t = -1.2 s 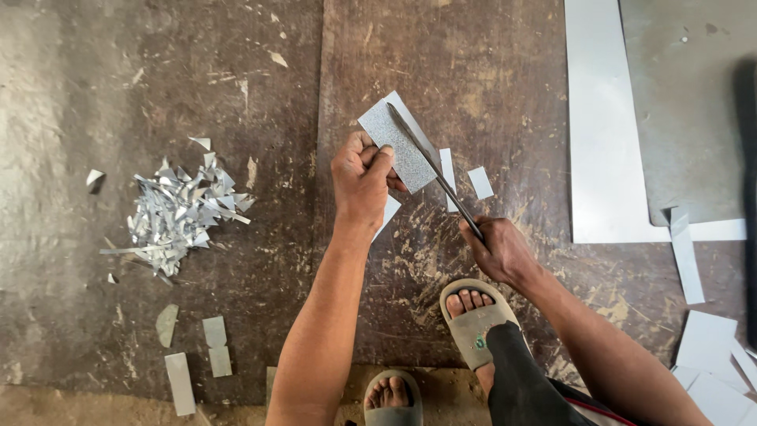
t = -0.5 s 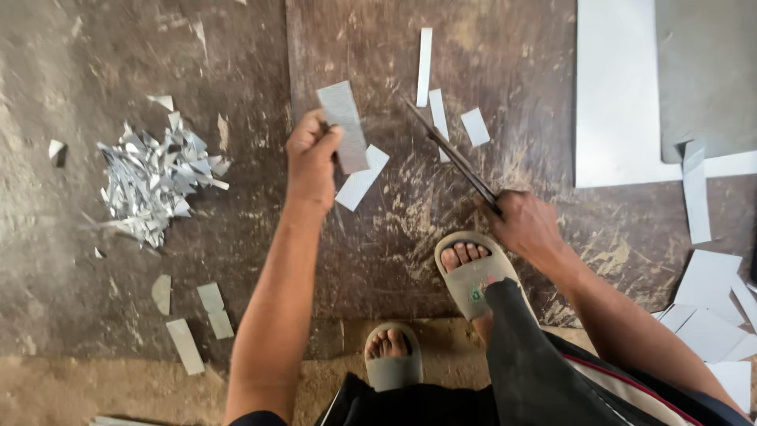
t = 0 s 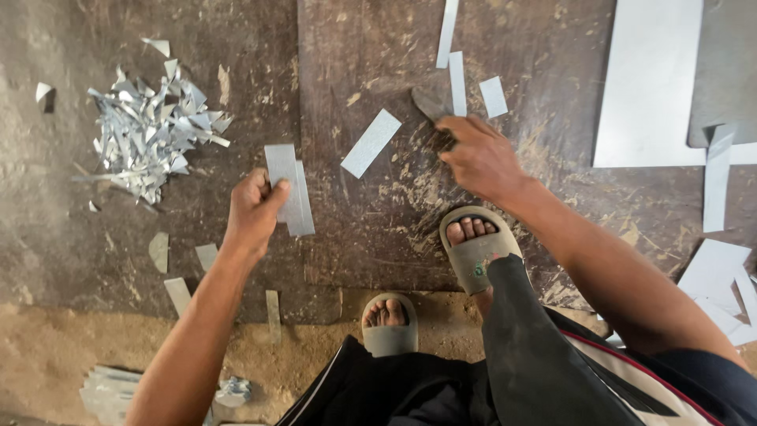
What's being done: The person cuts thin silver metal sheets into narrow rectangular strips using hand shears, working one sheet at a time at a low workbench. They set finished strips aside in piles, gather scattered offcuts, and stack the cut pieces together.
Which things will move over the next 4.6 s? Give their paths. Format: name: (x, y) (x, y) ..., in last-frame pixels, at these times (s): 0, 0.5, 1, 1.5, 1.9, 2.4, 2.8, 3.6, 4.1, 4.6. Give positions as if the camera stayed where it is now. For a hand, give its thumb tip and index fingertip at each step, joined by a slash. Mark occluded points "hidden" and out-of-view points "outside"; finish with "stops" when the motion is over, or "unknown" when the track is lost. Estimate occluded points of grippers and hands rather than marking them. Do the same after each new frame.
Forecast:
large metal hand shears: (440, 122) (460, 131) (480, 140) (471, 146) stops
speckled silver template strip: (282, 180) (269, 237) (265, 218) (250, 240) (225, 255) (322, 261) (341, 260) (279, 227) (333, 58) (372, 165)
rectangular silver metal strip: (300, 200) (297, 256) (306, 226) (268, 263) (242, 244) stops
rectangular silver metal strip: (371, 143) (375, 178) (378, 202) (266, 229) stops
long silver metal strip: hidden hidden hidden outside outside outside outside (649, 214) (502, 144) (495, 152)
left hand: (287, 184)/(285, 187) (275, 243)/(269, 235) (305, 226)/(300, 235) (251, 247)/(241, 245) (248, 246)/(238, 249) (318, 261)/(312, 256) (340, 260)/(334, 253) (284, 215)/(276, 208) (309, 59)/(276, 30) (352, 161)/(340, 153)
right hand: (451, 157)/(447, 160) (406, 145)/(408, 139) (401, 211)/(404, 209) (476, 168)/(483, 152) (555, 201)/(568, 187) (721, 307)/(751, 316) outside unknown

